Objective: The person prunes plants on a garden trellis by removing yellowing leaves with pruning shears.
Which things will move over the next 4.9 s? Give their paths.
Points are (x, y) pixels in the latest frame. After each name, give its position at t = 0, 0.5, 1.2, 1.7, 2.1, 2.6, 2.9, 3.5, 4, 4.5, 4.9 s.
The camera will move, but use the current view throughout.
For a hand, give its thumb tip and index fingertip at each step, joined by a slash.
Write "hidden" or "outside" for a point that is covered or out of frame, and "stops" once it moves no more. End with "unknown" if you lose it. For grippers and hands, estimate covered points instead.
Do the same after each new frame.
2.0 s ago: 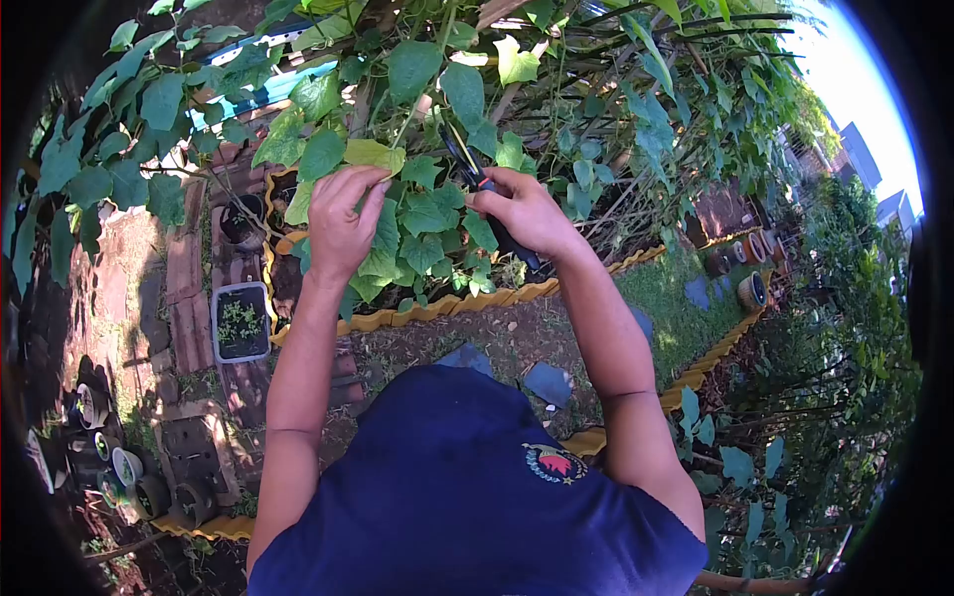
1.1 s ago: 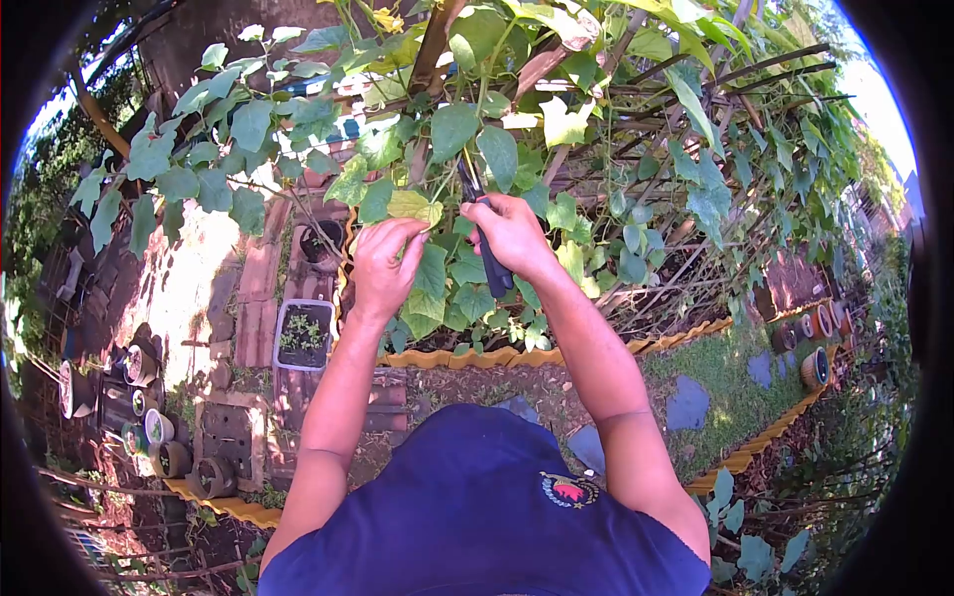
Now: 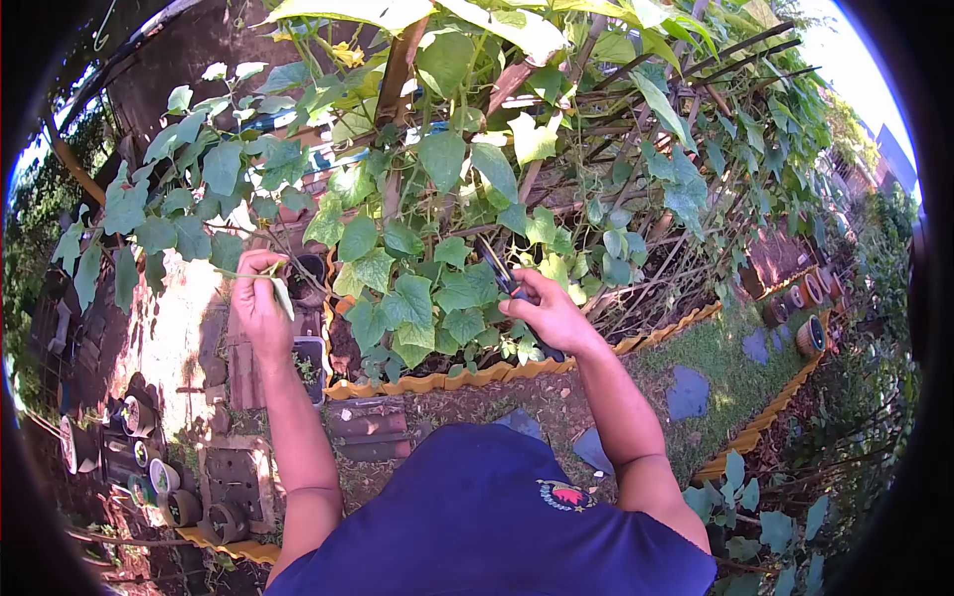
black pruning shears: (514, 294) (513, 191) (537, 175) (591, 202) (575, 142) (572, 147) (528, 111) (511, 96) (570, 157) (597, 225) (564, 276)
small yellow-green leaf: (279, 289) (478, 205) (497, 188) (488, 220) (613, 10) hidden hidden hidden hidden hidden hidden
large yellowed leaf: (358, 10) (358, 10) (358, 10) (358, 10) (358, 10) (355, 24) outside outside (328, 56) (362, 283) (352, 324)
left hand: (269, 269)/(276, 260) (467, 147)/(487, 95) (469, 144)/(485, 122) (482, 160)/(473, 183) (607, 1)/outside outside outside outside (611, 16)/(633, 1) (525, 221)/(553, 174) (424, 328)/(421, 318)
right hand: (502, 307)/(508, 279) (520, 171)/(491, 187) (543, 165)/(509, 173) (594, 205)/(577, 198) (582, 159)/(577, 153) (549, 121)/(539, 113) (530, 110)/(527, 103) (517, 116)/(516, 110) (577, 168)/(565, 155) (603, 236)/(579, 222) (582, 304)/(546, 268)

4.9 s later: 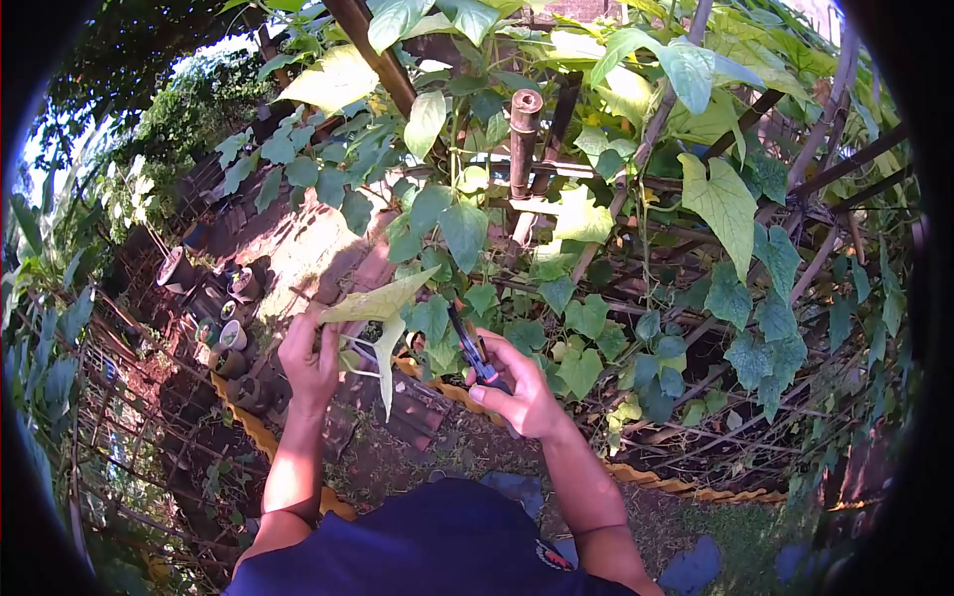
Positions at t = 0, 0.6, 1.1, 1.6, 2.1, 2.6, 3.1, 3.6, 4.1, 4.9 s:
black pruning shears: (477, 359) (357, 380) (353, 382) (361, 401) (373, 413) (376, 419) (491, 472) (455, 525) (378, 459) (402, 341)
small yellow-green leaf: hidden (340, 374) (348, 378) (341, 383) (361, 417) (373, 422) (476, 472) stops
large yellowed leaf: (380, 310) (359, 346) (385, 365) (392, 381) (403, 400) (400, 397) (357, 388) (393, 331) (446, 302) hidden
left hand: (329, 322)/(331, 315) (341, 368)/(348, 367) (354, 386)/(367, 385) (354, 390)/(372, 397) (388, 395)/(401, 414) (383, 395)/(394, 399) (355, 391)/(356, 392) (389, 336)/(382, 335) (387, 357)/(388, 355) (404, 338)/(418, 317)
right hand: (471, 393)/(469, 343) (351, 394)/(353, 379) (344, 386)/(352, 386) (353, 396)/(358, 402) (359, 407)/(362, 414) (370, 411)/(372, 417) (485, 461)/(487, 468) (455, 508)/(453, 518) (382, 448)/(379, 457) (393, 339)/(409, 337)

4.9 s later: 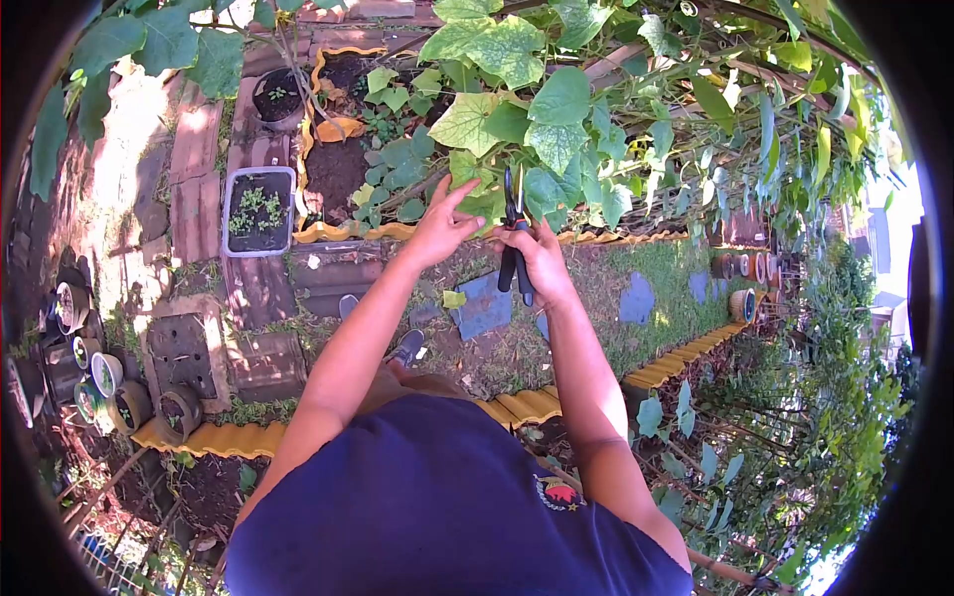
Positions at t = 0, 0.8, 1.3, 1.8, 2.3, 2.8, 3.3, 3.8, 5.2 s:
black pruning shears: (516, 231) (467, 228) (463, 209) (458, 209) (456, 223) (440, 196) (458, 175) (453, 173) (438, 201)
small light green leaf: (474, 186) (437, 178) (449, 179) (451, 179) (474, 134) hidden hidden hidden hidden
pale yellow veined leaf: (467, 124) (467, 124) (467, 124) (467, 124) (467, 124) (426, 106) (432, 118) (429, 119) (409, 128)
withered tan leaf: (510, 101) (510, 101) (510, 101) (510, 101) (510, 101) (510, 101) (510, 101) (510, 101) (410, 69)
left hand: (482, 220)/(476, 180) (440, 213)/(440, 193) (448, 212)/(450, 196) (445, 206)/(444, 197) (464, 152)/(455, 128) (417, 119)/(411, 115) (427, 136)/(423, 129) (429, 140)/(426, 132) (408, 83)/(412, 84)
right hand: (507, 234)/(508, 217) (454, 235)/(466, 222) (442, 210)/(467, 203) (436, 207)/(455, 207) (442, 220)/(459, 224) (432, 195)/(424, 199) (435, 179)/(465, 174) (431, 177)/(460, 172) (420, 196)/(435, 185)

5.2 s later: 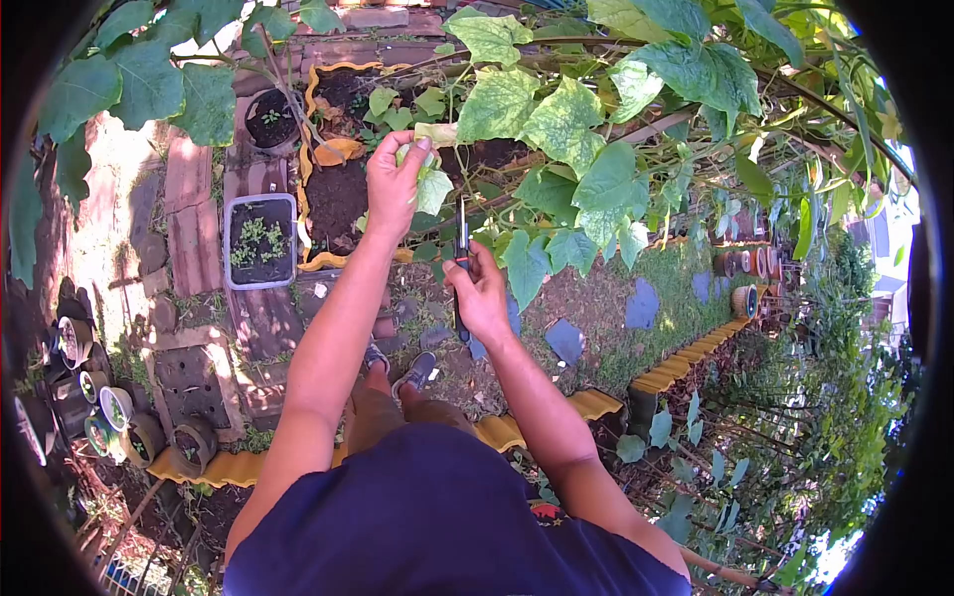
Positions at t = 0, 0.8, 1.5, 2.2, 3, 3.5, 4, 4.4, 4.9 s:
black pruning shears: (464, 265) (468, 209) (464, 202) (471, 215) (462, 219) (462, 216) (465, 218) (430, 350) (446, 380)
pale yellow veined leaf: (429, 188) (438, 179) (433, 184) (386, 207) (422, 202) (409, 211) (352, 221) (330, 245) hidden
withered tan leaf: (435, 134) (461, 136) (484, 141) (416, 145) (445, 143) (428, 149) (364, 153) (333, 223) hidden
left hand: (427, 140)/(431, 140) (452, 135)/(458, 123) (451, 139)/(443, 133) (393, 155)/(394, 157) (430, 146)/(430, 149) (409, 154)/(411, 159) (340, 167)/(344, 170) (328, 224)/(320, 227) (338, 219)/(324, 215)
right hand: (446, 264)/(458, 245) (458, 199)/(485, 204) (451, 202)/(482, 202) (455, 234)/(490, 205) (447, 211)/(468, 196) (460, 205)/(455, 196) (452, 216)/(455, 203) (418, 363)/(420, 337) (435, 394)/(444, 371)

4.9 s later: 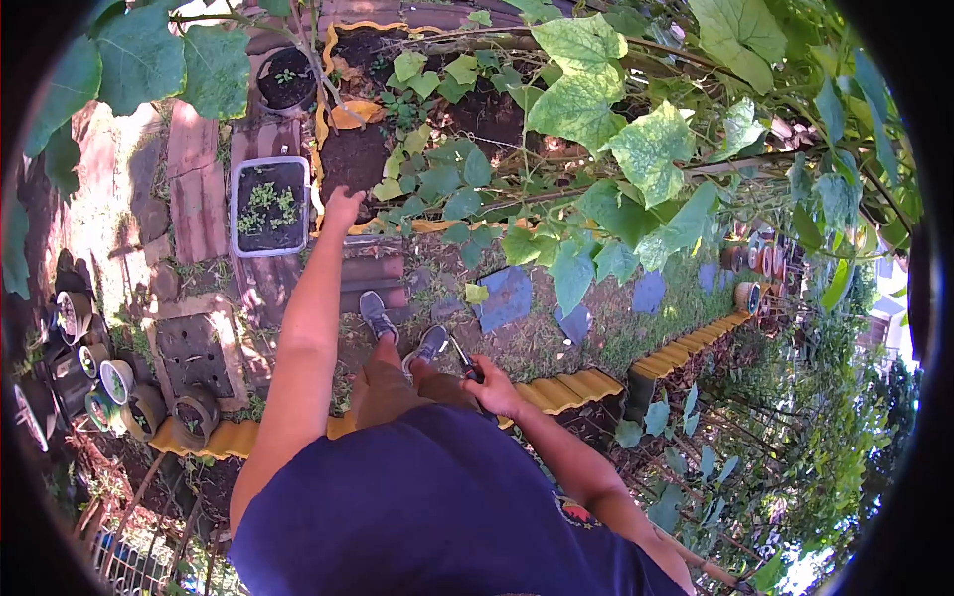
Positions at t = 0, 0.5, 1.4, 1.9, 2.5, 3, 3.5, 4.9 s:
black pruning shears: (473, 371) (519, 398) (527, 400) (523, 413) (521, 311) (524, 285) (545, 330) (482, 281)
small yellow-green leaf: (475, 292) (475, 292) (475, 292) (475, 292) (475, 292) (474, 290) (386, 274) hidden
left hand: (361, 193)/(344, 187) (392, 410)/(389, 390) (473, 448)/(462, 444) (446, 428)/(436, 428) (463, 327)/(473, 317) (469, 309)/(472, 297) (379, 271)/(377, 274) (505, 258)/(528, 249)
right hand: (461, 385)/(469, 361) (516, 413)/(523, 397) (535, 417)/(533, 399) (529, 422)/(521, 410) (523, 307)/(522, 302) (520, 286)/(525, 276) (541, 326)/(551, 332) (477, 283)/(476, 273)

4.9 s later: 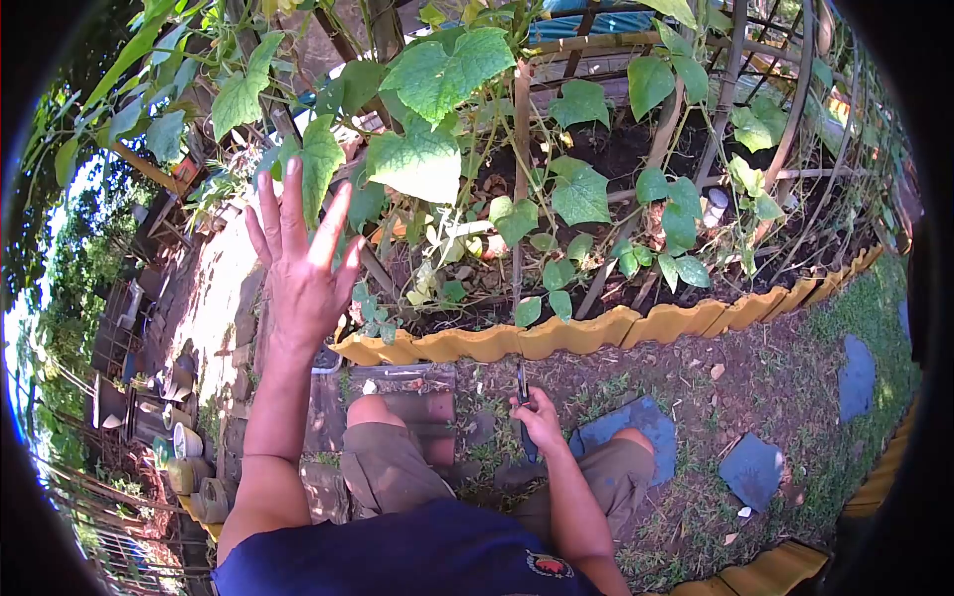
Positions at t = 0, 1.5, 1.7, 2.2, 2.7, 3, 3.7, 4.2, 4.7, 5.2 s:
black pruning shears: (526, 408) (409, 283) (467, 290) (477, 241) (487, 193) (467, 196) (456, 206) (351, 166) (316, 148) (336, 160)
mottled green leaf: (317, 161) (374, 272) (445, 215) hidden hidden hidden hidden hidden hidden hidden
broad green leaf: (417, 161) (417, 161) (417, 161) (459, 162) (444, 170) (465, 166) (247, 193) (209, 163) (204, 170) (186, 207)
lime green lobed leaf: (447, 72) (447, 72) (447, 72) (447, 72) (447, 72) (447, 72) (447, 72) (192, 110) (191, 126) (176, 160)
left hand: (346, 240)/(345, 186) (309, 280)/(289, 298) (376, 257)/(386, 227) (459, 238)/(454, 207) (448, 246)/(439, 220) (460, 243)/(459, 212) (242, 180)/(203, 155) (170, 146)/(165, 132) (170, 157)/(164, 144) (162, 193)/(159, 181)
right hand: (512, 411)/(516, 393) (391, 277)/(390, 256) (447, 286)/(453, 263) (469, 244)/(496, 222) (465, 225)/(492, 199) (453, 228)/(477, 203) (440, 229)/(464, 184) (349, 208)/(361, 153) (318, 183)/(332, 132) (335, 191)/(352, 147)

